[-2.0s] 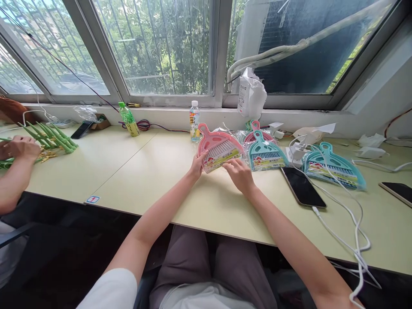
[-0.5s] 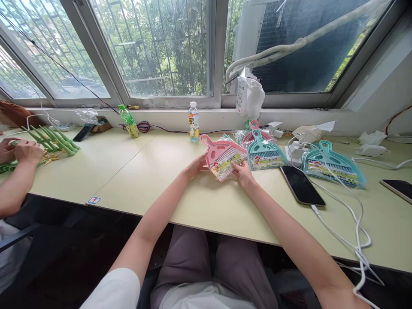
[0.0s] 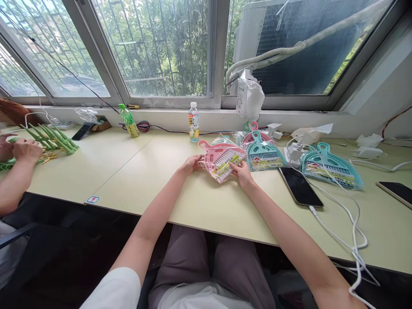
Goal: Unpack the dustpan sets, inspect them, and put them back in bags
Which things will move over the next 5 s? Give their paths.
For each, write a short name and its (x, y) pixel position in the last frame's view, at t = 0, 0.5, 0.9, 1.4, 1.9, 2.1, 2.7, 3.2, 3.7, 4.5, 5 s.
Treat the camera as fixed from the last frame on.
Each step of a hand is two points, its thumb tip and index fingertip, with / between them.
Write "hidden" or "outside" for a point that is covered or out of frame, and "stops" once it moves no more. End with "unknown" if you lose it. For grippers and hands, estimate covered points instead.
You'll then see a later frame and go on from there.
pink dustpan: (222, 158) (223, 157) (211, 169) (211, 167) (227, 156) (225, 157) (230, 151) (232, 151) (224, 159) (220, 161) (218, 159)
pink hand brush with white bristles: (220, 156) (221, 156) (212, 169) (212, 167) (225, 154) (223, 155) (228, 151) (229, 150) (222, 158) (218, 160) (215, 158)
clear plastic bag: (220, 160) (217, 160) (206, 170) (204, 169) (223, 155) (222, 156) (226, 150) (225, 147) (190, 133) (165, 152) (165, 152)
colorful paper label: (229, 166) (229, 165) (218, 175) (220, 172) (234, 162) (232, 163) (235, 159) (236, 158) (232, 164) (227, 166) (226, 168)
left hand: (204, 155)/(207, 157) (193, 152)/(198, 154) (201, 149)/(200, 150) (195, 150)/(195, 151) (205, 153)/(207, 152) (206, 157)/(207, 158) (217, 163)/(219, 169) (222, 171)/(220, 175) (192, 147)/(193, 151) (183, 142)/(192, 156) (206, 152)/(204, 159)
right hand: (229, 162)/(234, 160) (229, 163)/(235, 160) (220, 170)/(221, 164) (221, 168)/(223, 162) (235, 159)/(240, 157) (235, 160)/(239, 157) (238, 158)/(243, 156) (239, 158)/(244, 155) (233, 160)/(237, 158) (229, 162)/(234, 159) (226, 166)/(228, 162)

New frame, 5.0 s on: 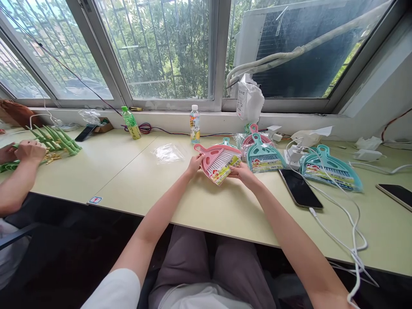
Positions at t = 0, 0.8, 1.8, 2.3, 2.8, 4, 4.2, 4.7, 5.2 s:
pink dustpan: (219, 160) (211, 163) (211, 163) (210, 163) (225, 180) (228, 182) (228, 183) (226, 185) (223, 166)
pink hand brush with white bristles: (216, 160) (209, 164) (209, 164) (208, 164) (223, 178) (229, 179) (229, 179) (232, 181) (263, 163)
colorful paper label: (226, 170) (242, 177) (249, 178) (250, 182) (259, 185) stops
left hand: (206, 154)/(204, 160) (201, 151)/(201, 157) (202, 152)/(201, 158) (200, 152)/(199, 160) (218, 164)/(215, 173) (221, 162)/(214, 171) (220, 164)/(215, 174) (224, 163)/(221, 174) (203, 156)/(202, 164)
right hand: (227, 167)/(228, 164) (243, 172)/(238, 160) (245, 177)/(242, 175) (244, 170)/(239, 169) (224, 169)/(226, 170) (227, 169)/(229, 173) (225, 170)/(228, 175) (227, 169)/(231, 175) (258, 157)/(251, 163)

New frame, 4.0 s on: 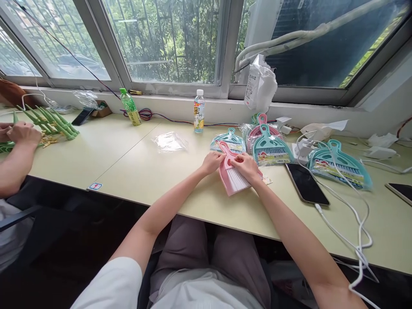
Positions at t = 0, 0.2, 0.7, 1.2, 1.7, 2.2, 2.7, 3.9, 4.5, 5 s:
pink dustpan: (232, 174) (232, 175) (230, 177) (228, 158) (214, 174) (212, 174) (212, 174) (217, 174) (224, 173) (225, 175)
pink hand brush with white bristles: (233, 171) (233, 170) (236, 173) (272, 156) (248, 180) (243, 179) (243, 178) (237, 173) (228, 176) (228, 178)
left hand: (227, 153)/(218, 162) (225, 155)/(219, 165) (229, 154)/(226, 166) (207, 146)/(205, 155) (209, 155)/(201, 160) (211, 156)/(202, 160) (209, 149)/(205, 159) (215, 158)/(203, 162) (212, 159)/(213, 149) (211, 158)/(217, 155)
right hand: (232, 160)/(234, 165) (230, 162)/(233, 167) (232, 160)/(236, 166) (267, 148)/(258, 155) (242, 169)/(248, 172) (241, 168)/(246, 172) (241, 168)/(245, 171) (236, 163)/(240, 165) (227, 166)/(230, 168) (225, 167)/(228, 169)

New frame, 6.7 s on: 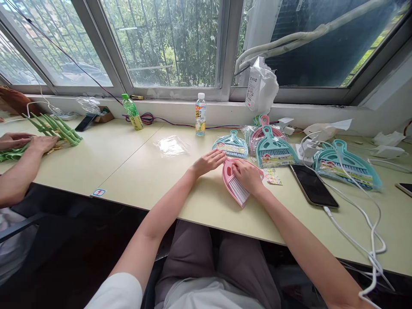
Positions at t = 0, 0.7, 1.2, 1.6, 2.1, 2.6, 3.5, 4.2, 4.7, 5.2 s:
pink dustpan: (238, 179) (237, 181) (240, 183) (239, 183) (239, 182) (240, 182) (242, 179) (244, 169) (226, 149) (222, 148)
pink hand brush with white bristles: (236, 180) (238, 182) (242, 183) (241, 182) (241, 182) (243, 182) (241, 180) (242, 168) (225, 150) (221, 148)
left hand: (219, 161)/(227, 158) (220, 161)/(227, 159) (222, 162)/(226, 160) (221, 163)/(227, 163) (223, 162)/(229, 160) (222, 163)/(229, 162) (221, 163)/(226, 164) (239, 166)/(243, 155) (218, 154)/(220, 148) (214, 150)/(216, 147)
right hand: (234, 166)/(232, 169) (234, 164)/(232, 168) (234, 165)/(233, 167) (233, 167)/(234, 168) (234, 165)/(234, 166) (234, 166)/(235, 167) (233, 168)/(234, 169) (238, 157)/(241, 157) (246, 161)/(247, 153) (237, 168)/(240, 159)

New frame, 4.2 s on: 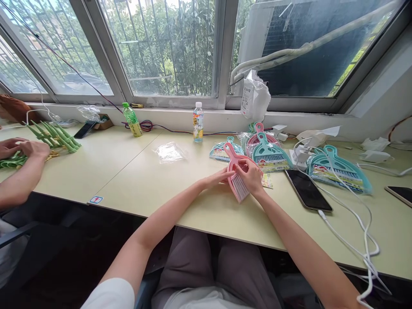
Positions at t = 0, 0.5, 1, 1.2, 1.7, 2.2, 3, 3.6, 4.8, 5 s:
pink dustpan: (240, 174) (223, 156) (219, 154) (219, 155) (219, 156) (220, 156) (217, 155) (214, 154) (223, 158) (234, 169)
pink hand brush with white bristles: (238, 173) (222, 156) (218, 154) (219, 155) (218, 156) (220, 156) (216, 155) (213, 153) (221, 158) (232, 168)
colorful paper label: (267, 181) (267, 181) (267, 181) (267, 181) (267, 181) (266, 180) (239, 181) (237, 180) (244, 182) (244, 184)
left hand: (235, 171)/(239, 161) (216, 160)/(218, 155) (212, 156)/(214, 154) (213, 156)/(215, 153) (212, 157)/(215, 153) (212, 156)/(215, 154) (210, 155)/(212, 154) (207, 154)/(209, 153) (215, 161)/(217, 155) (224, 170)/(228, 165)
right hand: (235, 163)/(237, 163) (243, 167)/(244, 159) (234, 174)/(237, 165) (234, 175)/(234, 167) (241, 179)/(240, 170) (239, 180)/(241, 170) (230, 178)/(225, 167) (228, 180)/(226, 172) (228, 171)/(227, 169) (225, 175)/(225, 171)

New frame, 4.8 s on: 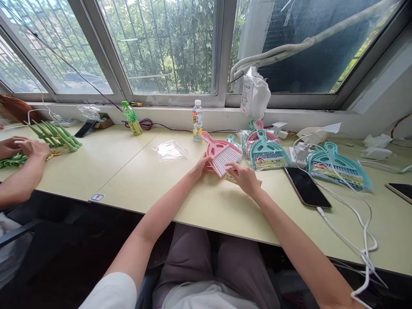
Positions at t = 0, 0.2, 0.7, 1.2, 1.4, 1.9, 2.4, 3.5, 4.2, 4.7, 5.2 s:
pink dustpan: (222, 155) (233, 166) (238, 164) (225, 151) (224, 150) (228, 153) stops
pink hand brush with white bristles: (220, 155) (230, 166) (239, 162) (223, 150) (222, 149) (225, 152) stops
colorful paper label: (242, 179) (241, 181) (240, 182) (231, 160) (232, 158) (234, 162) stops
left hand: (214, 159)/(216, 153) (223, 167)/(227, 163) (228, 175)/(231, 164) (219, 161)/(220, 153) (218, 161)/(219, 152) (220, 161)/(222, 154) (221, 165)/(223, 154) (222, 166)/(224, 155) stops
right hand: (227, 169)/(226, 167) (224, 173)/(224, 169) (220, 175)/(223, 169) (238, 161)/(244, 150) (239, 160)/(257, 149) (226, 167)/(227, 165) (226, 167)/(228, 165) (232, 163)/(230, 165) (232, 164)/(230, 165) stops

